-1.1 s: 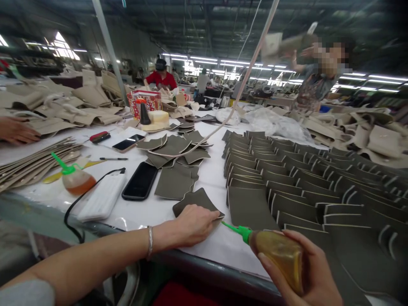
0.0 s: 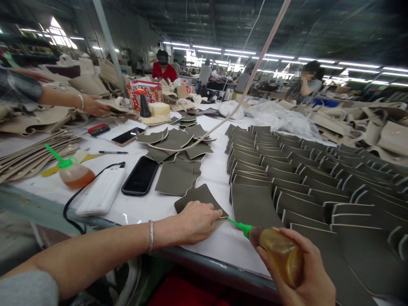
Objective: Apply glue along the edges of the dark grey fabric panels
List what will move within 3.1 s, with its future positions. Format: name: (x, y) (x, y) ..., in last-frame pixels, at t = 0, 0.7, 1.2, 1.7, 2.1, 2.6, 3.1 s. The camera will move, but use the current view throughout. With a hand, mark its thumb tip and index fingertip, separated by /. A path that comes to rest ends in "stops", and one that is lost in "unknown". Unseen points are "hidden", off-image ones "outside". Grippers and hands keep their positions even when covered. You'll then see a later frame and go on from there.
amber glue bottle with green nozzle: (276, 251) (273, 256) (268, 266) (260, 280) (262, 278) (260, 278) (259, 280)
right hand: (265, 248)/(279, 232) (266, 251)/(276, 235) (257, 266)/(270, 246) (252, 276)/(265, 254) (253, 275)/(267, 255) (250, 279)/(266, 259) (250, 278)/(265, 256)

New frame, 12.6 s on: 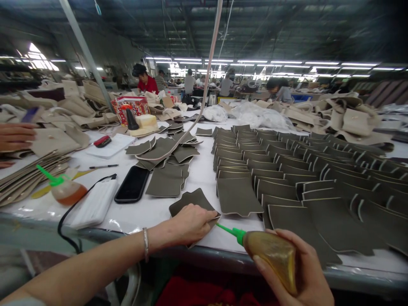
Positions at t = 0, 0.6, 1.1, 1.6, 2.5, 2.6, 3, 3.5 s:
amber glue bottle with green nozzle: (271, 255) (263, 246) (260, 245) (255, 252) (254, 265) (253, 267) (258, 260) (250, 262)
left hand: (207, 222)/(215, 222) (210, 222)/(213, 224) (208, 221)/(213, 224) (206, 222)/(216, 220) (202, 219)/(216, 213) stops
right hand: (262, 254)/(277, 233) (251, 246)/(262, 227) (251, 241)/(263, 226) (247, 247)/(259, 233) (242, 269)/(257, 248) (242, 269)/(256, 249) (246, 260)/(262, 243) (243, 256)/(256, 237)

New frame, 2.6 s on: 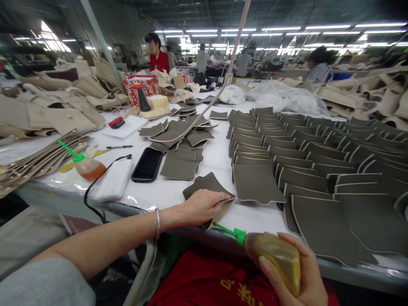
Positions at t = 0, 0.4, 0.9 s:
amber glue bottle with green nozzle: (274, 256) (281, 251) (273, 251)
right hand: (262, 257)/(278, 239) (268, 249)/(286, 234) (265, 245)/(279, 228)

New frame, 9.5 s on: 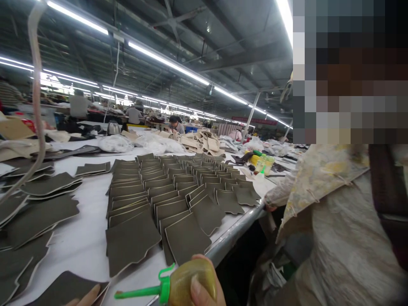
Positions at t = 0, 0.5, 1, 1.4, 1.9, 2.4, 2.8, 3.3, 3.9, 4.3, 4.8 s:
amber glue bottle with green nozzle: hidden hidden hidden (165, 290) (141, 295) (142, 292) (143, 292) (147, 299) outside outside outside

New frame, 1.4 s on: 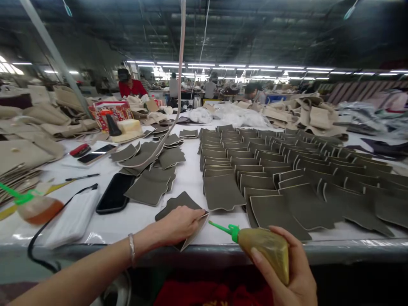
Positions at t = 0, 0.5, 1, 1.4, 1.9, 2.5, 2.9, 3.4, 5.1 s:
amber glue bottle with green nozzle: (265, 250) (244, 238) (244, 237) (243, 237) (245, 244) (239, 258) (234, 267) (244, 261) hidden
dark grey fabric panel: (180, 207) (179, 207) (179, 207) (179, 207) (179, 208) (180, 209) (179, 209) (180, 209) (178, 217)
left hand: (196, 220)/(207, 219) (195, 222)/(206, 220) (196, 222)/(207, 220) (197, 222)/(206, 221) (196, 222)/(207, 219) (194, 222)/(206, 216) (194, 222)/(206, 217) (194, 222)/(206, 216) (193, 231)/(207, 223)
right hand: (256, 249)/(270, 231) (233, 239)/(244, 220) (235, 237)/(245, 219) (236, 239)/(245, 221) (236, 244)/(248, 227) (229, 258)/(242, 240) (228, 263)/(240, 243) (232, 264)/(246, 245) unknown

